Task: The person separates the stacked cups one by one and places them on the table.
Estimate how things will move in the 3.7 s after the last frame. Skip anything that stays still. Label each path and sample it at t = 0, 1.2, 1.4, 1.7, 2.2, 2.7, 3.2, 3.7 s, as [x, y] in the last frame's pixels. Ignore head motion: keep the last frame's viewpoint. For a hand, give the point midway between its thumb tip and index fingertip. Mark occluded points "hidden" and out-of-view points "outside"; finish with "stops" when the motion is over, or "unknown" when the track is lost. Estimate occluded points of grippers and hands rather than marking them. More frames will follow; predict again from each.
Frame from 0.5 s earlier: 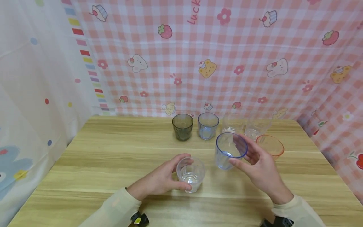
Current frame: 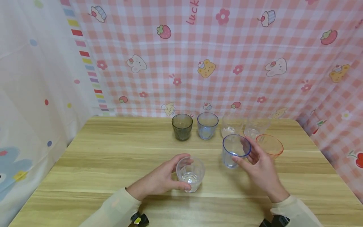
clear plastic cup: [191, 174] [190, 174] [190, 174] [191, 174] [197, 166] [208, 157] [208, 152] [208, 150]
left hand: [190, 168] [188, 169] [189, 170] [190, 169] [196, 160] [205, 152] [205, 146] [206, 145]

